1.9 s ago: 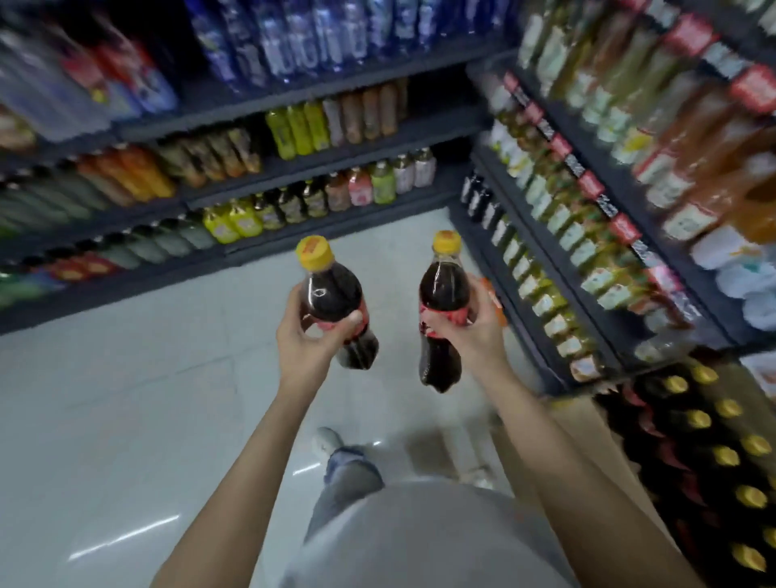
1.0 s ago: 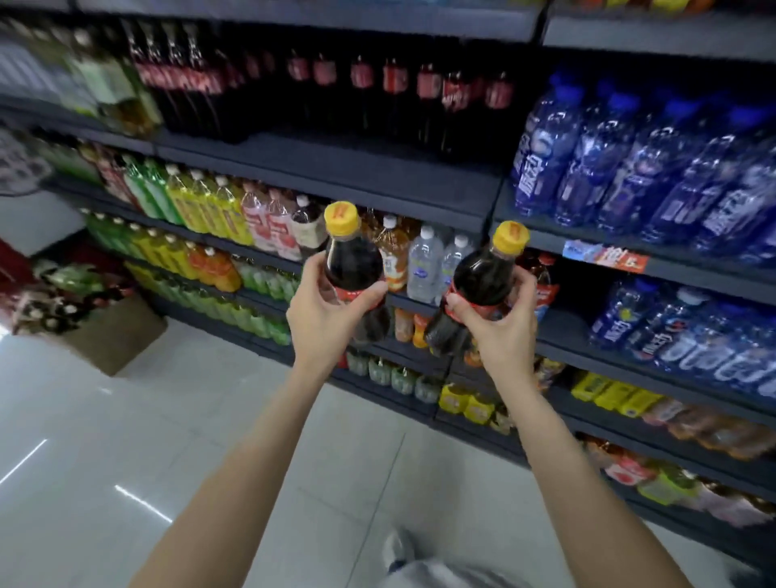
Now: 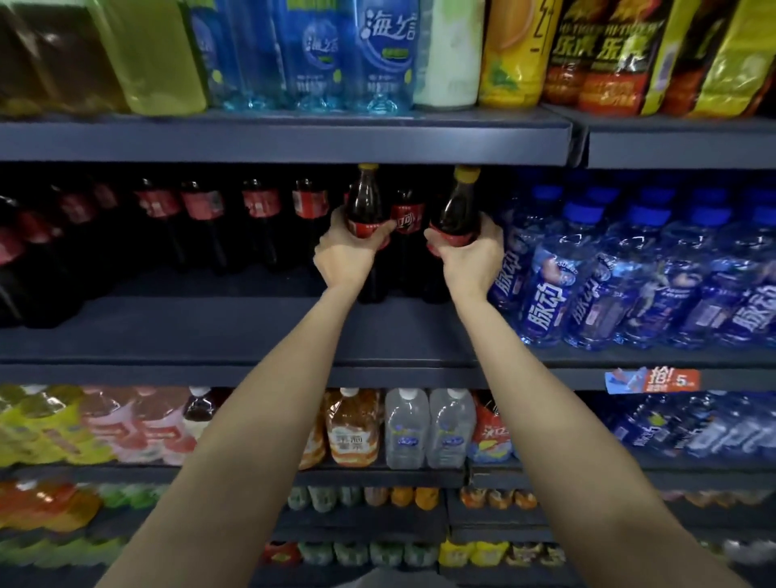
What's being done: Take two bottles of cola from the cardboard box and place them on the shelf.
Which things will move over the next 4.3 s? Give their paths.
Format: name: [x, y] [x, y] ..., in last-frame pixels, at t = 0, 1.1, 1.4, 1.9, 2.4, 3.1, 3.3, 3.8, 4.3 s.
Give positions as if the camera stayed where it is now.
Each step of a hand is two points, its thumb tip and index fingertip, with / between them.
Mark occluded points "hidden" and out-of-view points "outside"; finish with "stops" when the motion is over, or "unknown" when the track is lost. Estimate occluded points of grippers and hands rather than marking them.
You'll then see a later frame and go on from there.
left hand: [393, 217]/[346, 206] [456, 321]/[455, 307] outside outside unknown
right hand: [426, 229]/[470, 212] [537, 351]/[542, 331] outside unknown

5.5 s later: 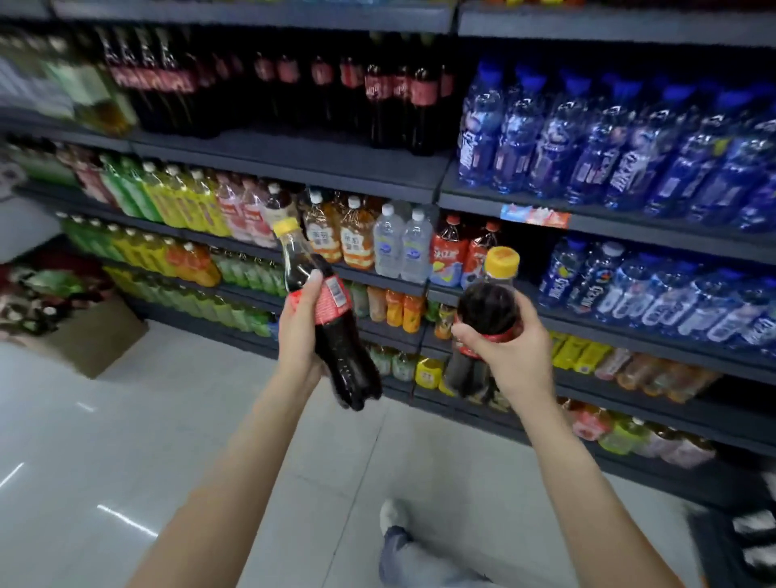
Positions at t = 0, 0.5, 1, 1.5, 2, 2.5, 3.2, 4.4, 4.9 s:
yellow-capped cola bottle: [327, 315] [313, 109] [376, 95] [391, 102] stops
yellow-capped cola bottle: [483, 321] [411, 125] [424, 109] [435, 111] stops
left hand: [327, 275]/[331, 280] [337, 114]/[307, 107] [398, 99]/[377, 83] [405, 126]/[380, 93] [406, 135]/[384, 106] [403, 140]/[389, 117] [423, 245]/[430, 243] outside unknown
right hand: [451, 328]/[490, 284] [387, 132]/[424, 105] [405, 102]/[445, 90] [416, 130]/[456, 108] [425, 129]/[461, 107] [428, 141]/[460, 119] [457, 293]/[468, 287] unknown

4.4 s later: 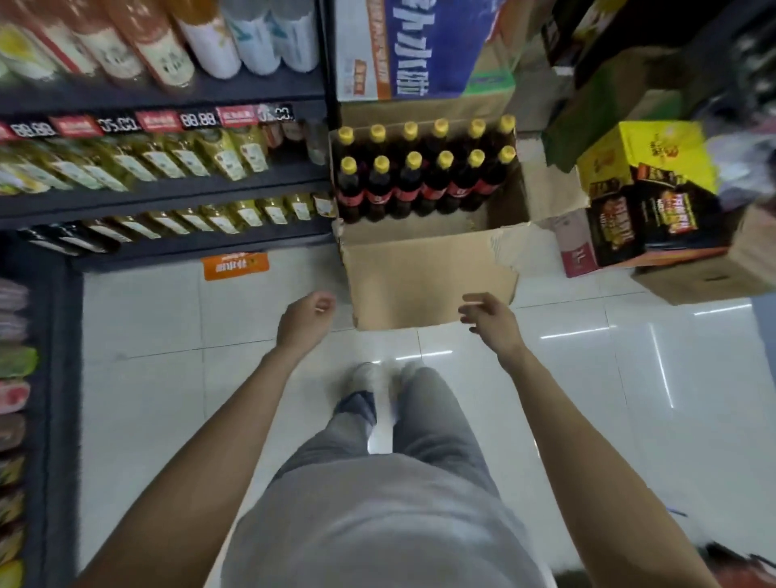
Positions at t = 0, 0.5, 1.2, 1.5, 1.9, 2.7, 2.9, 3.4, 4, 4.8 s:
yellow-capped cola bottle: [464, 182] [464, 182] [469, 182] [475, 185] [475, 180] [132, 586] outside hidden hidden hidden
yellow-capped cola bottle: [491, 178] [491, 178] [503, 184] [509, 187] [514, 170] [203, 389] outside outside hidden hidden
left hand: [335, 305]/[336, 301] [439, 203]/[430, 194] [478, 185]/[457, 163] [477, 191]/[464, 165] [500, 177]/[465, 162] outside outside unknown
right hand: [468, 312]/[462, 303] [493, 191]/[507, 173] [494, 184]/[512, 161] [498, 191]/[519, 166] [504, 179]/[520, 151] [179, 404]/[148, 353] outside unknown

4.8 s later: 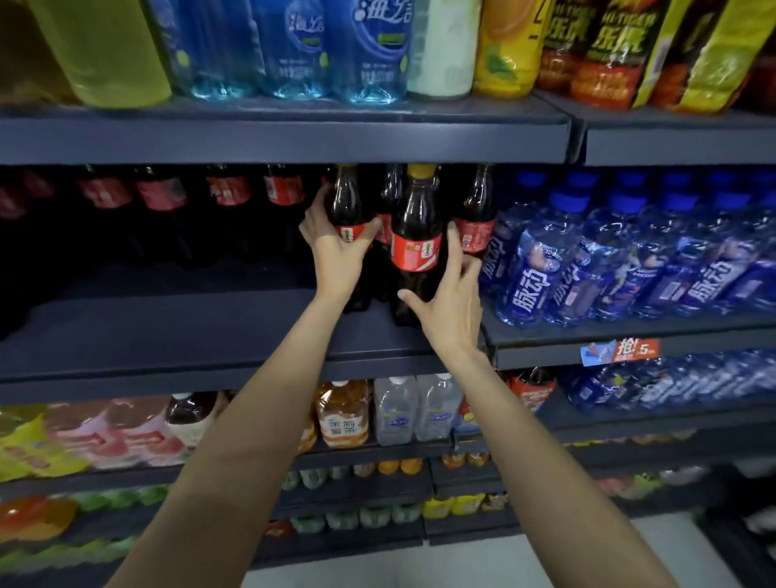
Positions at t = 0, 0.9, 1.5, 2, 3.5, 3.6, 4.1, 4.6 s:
yellow-capped cola bottle: [416, 246] [432, 242] stops
left hand: [379, 222]/[326, 192] [431, 314]/[405, 282] outside outside unknown
right hand: [402, 290]/[455, 223] [506, 334]/[512, 305] outside unknown

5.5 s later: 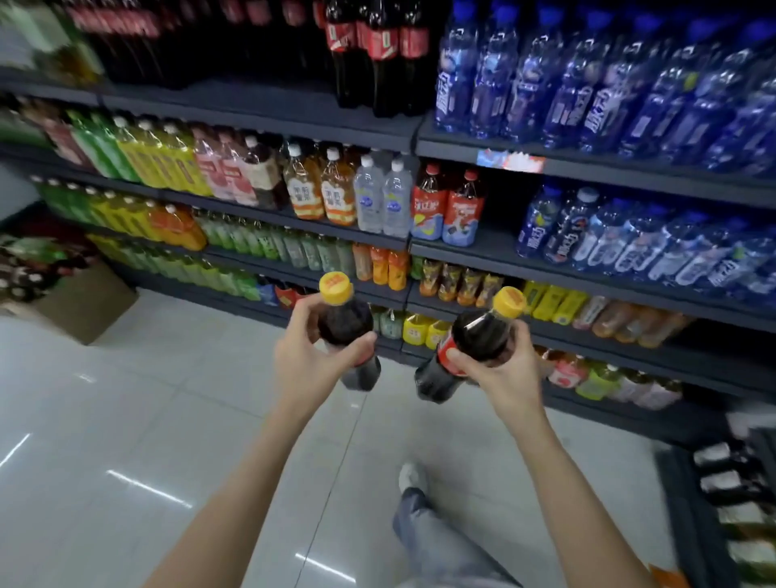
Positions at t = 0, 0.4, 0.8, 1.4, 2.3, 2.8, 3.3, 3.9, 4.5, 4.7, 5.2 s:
yellow-capped cola bottle: [349, 333] [314, 104] [324, 40] [348, 41] [347, 43] [355, 53] stops
yellow-capped cola bottle: [467, 344] [421, 152] [398, 80] [402, 58] stops
left hand: [374, 338]/[340, 305] [334, 122]/[297, 103] [343, 42]/[322, 29] [363, 63]/[334, 22] [357, 81]/[334, 42] [411, 175]/[424, 181] [542, 579]/outside outside outside outside outside
right hand: [448, 358]/[485, 320] [399, 162]/[431, 135] [376, 82]/[413, 63] [379, 46]/[419, 32] [387, 91]/[432, 61] [460, 209]/[467, 208] outside outside outside outside unknown

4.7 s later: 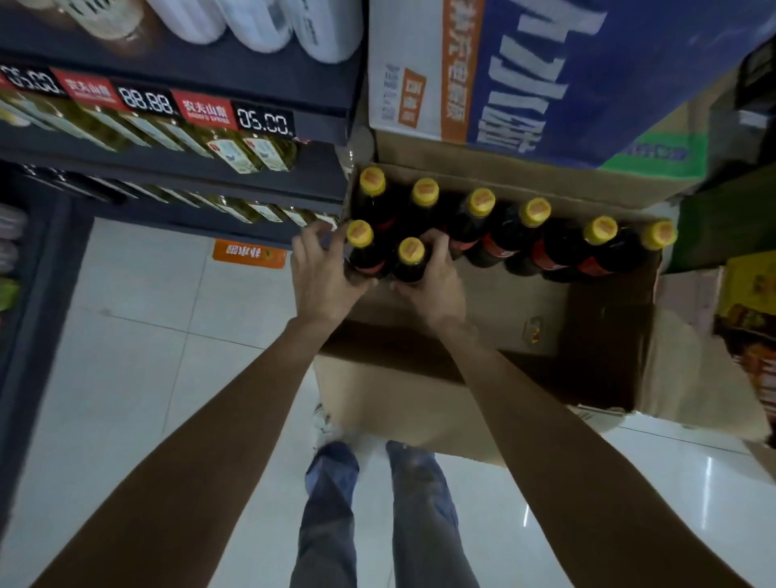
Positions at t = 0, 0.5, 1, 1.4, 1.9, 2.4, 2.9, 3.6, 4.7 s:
yellow-capped cola bottle: [364, 250] [357, 280] hidden hidden hidden hidden hidden hidden hidden
yellow-capped cola bottle: [410, 262] [458, 282] outside outside hidden hidden hidden hidden hidden
left hand: [374, 278]/[344, 230] [387, 298]/[337, 246] outside unknown
right hand: [393, 284]/[422, 240] [429, 310]/[472, 251] outside outside unknown

